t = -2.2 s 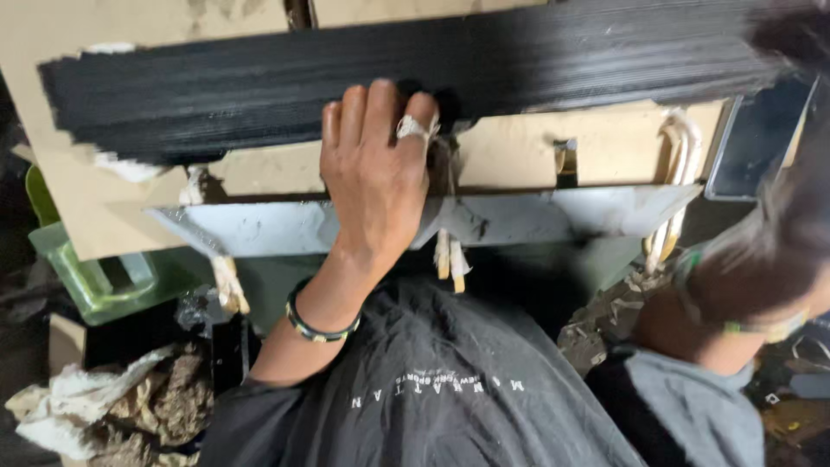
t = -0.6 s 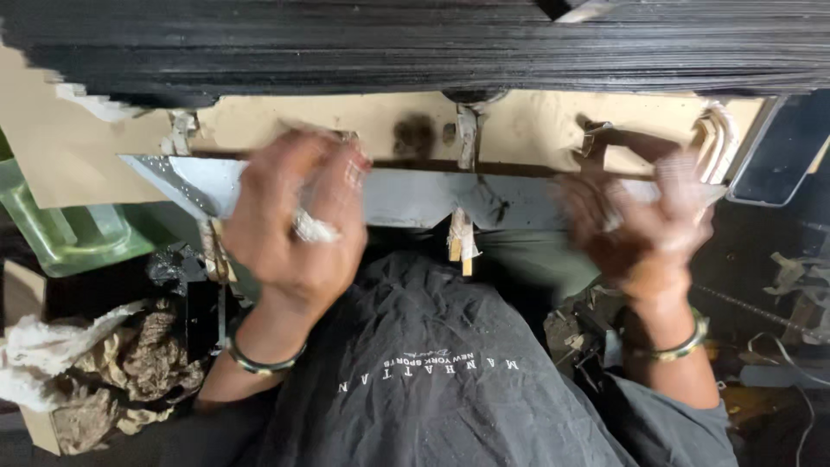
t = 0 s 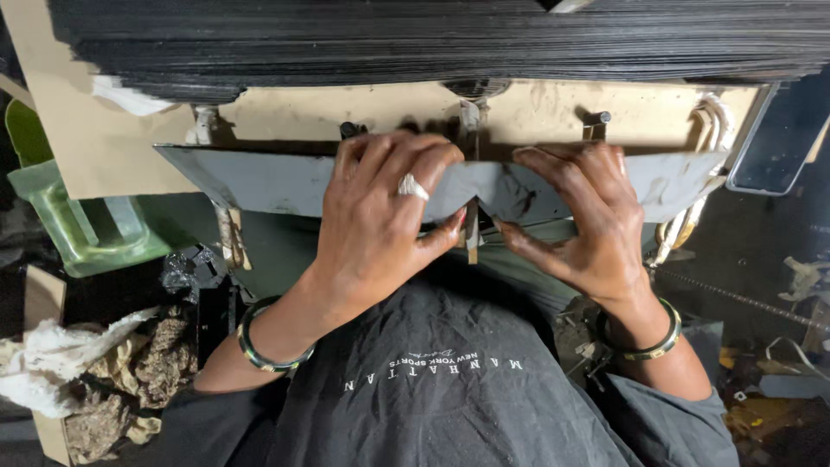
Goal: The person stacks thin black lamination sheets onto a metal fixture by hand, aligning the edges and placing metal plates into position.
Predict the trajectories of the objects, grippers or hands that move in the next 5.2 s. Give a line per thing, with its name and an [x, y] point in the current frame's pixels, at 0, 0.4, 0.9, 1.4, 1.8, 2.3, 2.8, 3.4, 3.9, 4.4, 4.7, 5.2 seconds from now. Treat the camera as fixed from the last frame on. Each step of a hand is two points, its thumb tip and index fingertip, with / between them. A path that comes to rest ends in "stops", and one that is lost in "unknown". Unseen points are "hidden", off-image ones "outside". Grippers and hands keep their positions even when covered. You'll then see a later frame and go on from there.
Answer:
notched grey lamination sheet: [472, 180] [458, 185] [484, 153] [480, 148] [493, 157] [503, 117] [516, 112] [521, 106] [516, 117] [517, 110] [513, 95] [497, 118]
left hand: [457, 212]/[452, 153] [438, 186]/[445, 180] [391, 174]/[381, 160] [407, 178]/[388, 169] [450, 167]/[442, 162] [532, 117]/[537, 109] [534, 114]/[526, 103] [517, 108]/[529, 97] [494, 108]/[508, 108] [479, 112]/[489, 102] [327, 123]/[331, 110] [302, 116]/[303, 132]
right hand: [508, 225]/[529, 159] [601, 204]/[598, 171] [707, 151]/[787, 106] [679, 161]/[720, 117] [739, 160]/[808, 122] [800, 121]/[805, 161] [812, 152]/[803, 168] outside unknown

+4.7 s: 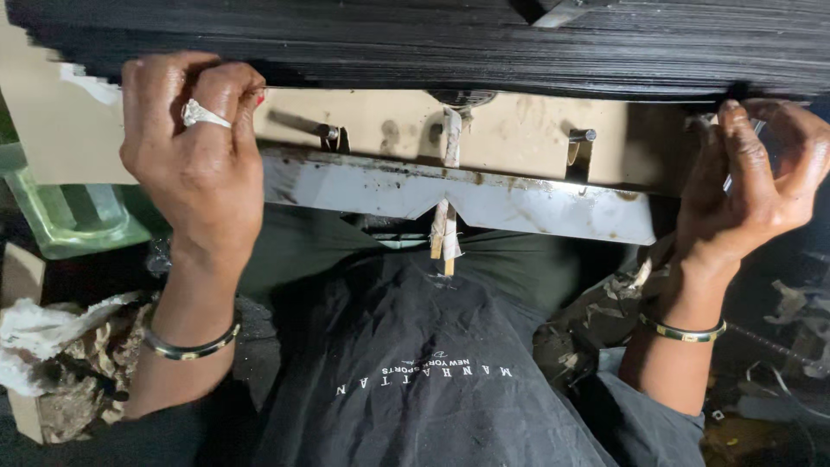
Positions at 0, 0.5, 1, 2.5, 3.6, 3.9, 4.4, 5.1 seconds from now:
notched grey lamination sheet: [460, 90] [441, 108] [445, 95] hidden hidden hidden hidden hidden
notched grey lamination sheet: [444, 188] [444, 188] [444, 188] [434, 215] [369, 124] [442, 113] [425, 99] [432, 106]
left hand: [255, 105]/[254, 90] [228, 96]/[226, 112] [193, 94]/[191, 130] [429, 243]/[411, 186] [48, 98]/[35, 86] unknown
right hand: [726, 120]/[729, 106] [710, 124]/[710, 136] [698, 129]/[693, 130] [472, 235]/[498, 189] [506, 158]/[505, 141] [505, 130]/[496, 117] [575, 112]/[577, 112] [538, 104]/[539, 108]

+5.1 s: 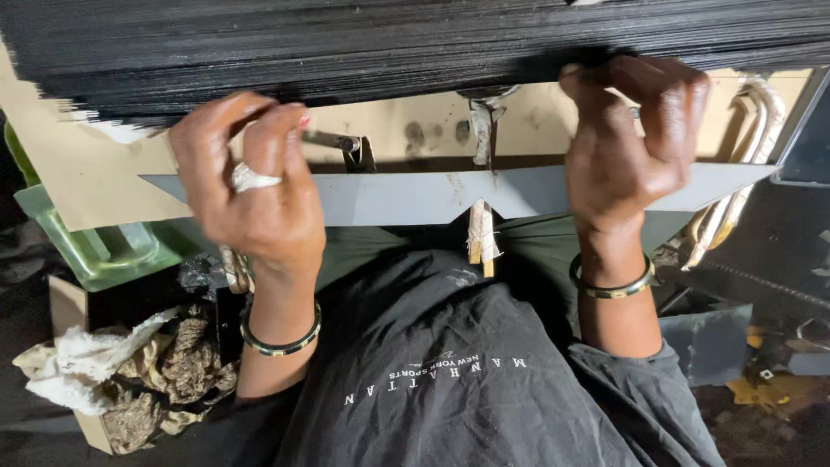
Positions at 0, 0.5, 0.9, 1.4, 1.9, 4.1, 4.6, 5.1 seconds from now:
notched grey lamination sheet: [477, 189] [477, 189] [477, 189] [468, 177] [507, 186] [543, 86] [505, 87] [492, 85]
left hand: [299, 106]/[293, 106] [271, 95]/[273, 111] [277, 95]/[283, 122] [428, 167]/[426, 137] [477, 185]/[456, 165] [559, 84]/[518, 82] [495, 92]/[519, 74] [496, 63]/[503, 60]
right hand: [579, 75]/[583, 79] [610, 85]/[605, 95] [634, 101]/[620, 105] [647, 147]/[672, 123] [810, 159]/outside unknown

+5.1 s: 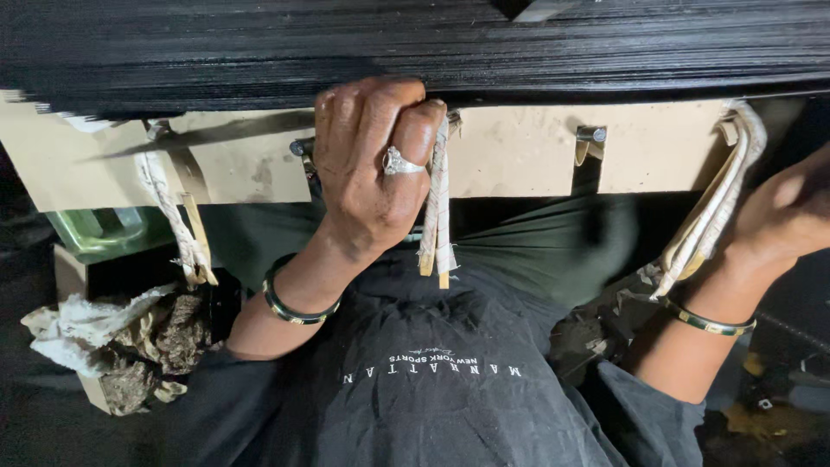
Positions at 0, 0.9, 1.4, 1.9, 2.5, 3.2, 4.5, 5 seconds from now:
notched grey lamination sheet: [460, 104] [467, 102] [437, 106] [438, 112] [443, 113] hidden hidden hidden
left hand: [434, 100]/[432, 103] [430, 108]/[440, 130] [268, 120]/[254, 123] [257, 108]/[259, 129] [255, 106]/[259, 120] [255, 109]/[246, 98] [238, 54]/[191, 25] [369, 211]/[352, 153]
right hand: [826, 162]/[809, 174] outside/[816, 147] [798, 127]/[787, 109] [763, 135]/[757, 125] [728, 131]/[734, 131] [777, 112]/[821, 68] [765, 161]/outside [681, 220]/[708, 216]

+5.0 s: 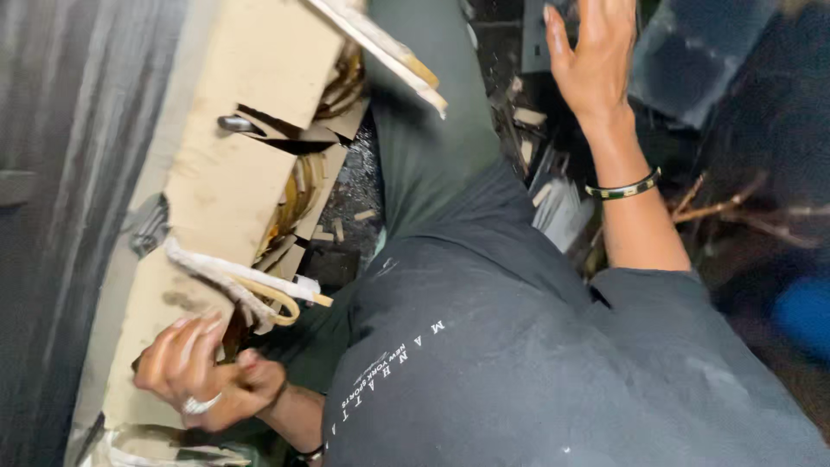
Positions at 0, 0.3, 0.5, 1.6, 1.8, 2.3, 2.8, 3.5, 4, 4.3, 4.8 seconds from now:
bundle of grey lamination sheets: hidden hidden hidden hidden hidden hidden hidden [495, 188] [519, 187] [522, 186] [681, 202]
left hand: [246, 351]/[215, 330] [301, 326]/[281, 323] [284, 352]/[271, 356] outside outside outside outside outside [226, 399]/[245, 407] [253, 388]/[268, 394] [383, 305]/[358, 328]
right hand: [562, 41]/[571, 14] [584, 131]/[582, 118] [525, 166]/[533, 147] [468, 189]/[487, 188] [466, 193]/[486, 192] [468, 192]/[490, 188] [472, 188]/[496, 182] [480, 182]/[506, 170] [491, 168]/[525, 150] [500, 164]/[532, 145] [628, 225]/[694, 167]

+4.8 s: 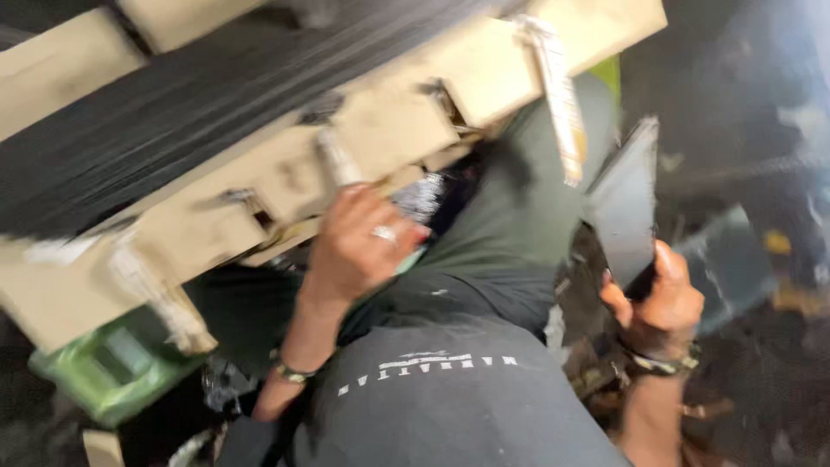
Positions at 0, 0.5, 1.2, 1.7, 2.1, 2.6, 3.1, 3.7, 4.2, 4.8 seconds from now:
bundle of grey lamination sheets: [633, 266] [345, 235] [347, 202] [356, 196] [357, 215] [344, 222] stops
notched grey lamination sheet: hidden hidden hidden hidden [340, 198] [318, 221] [241, 176] [235, 183] [273, 162] [265, 157]
left hand: [422, 232]/[399, 239] [314, 295]/[266, 256] [342, 230]/[290, 195] [357, 221]/[310, 188] [347, 230]/[313, 200] [134, 311]/[122, 318] [109, 302]/[72, 299] [118, 324]/[79, 302] [106, 319]/[66, 311] [120, 288]/[125, 307]
right hand: [593, 270]/[649, 240] [355, 275]/[277, 235] [373, 216]/[350, 166] [371, 205]/[353, 167] [364, 203]/[359, 170] [413, 162]/[412, 158] [378, 149]/[370, 133] [344, 150]/[339, 142] [294, 155]/[294, 148] [310, 116]/[291, 116]

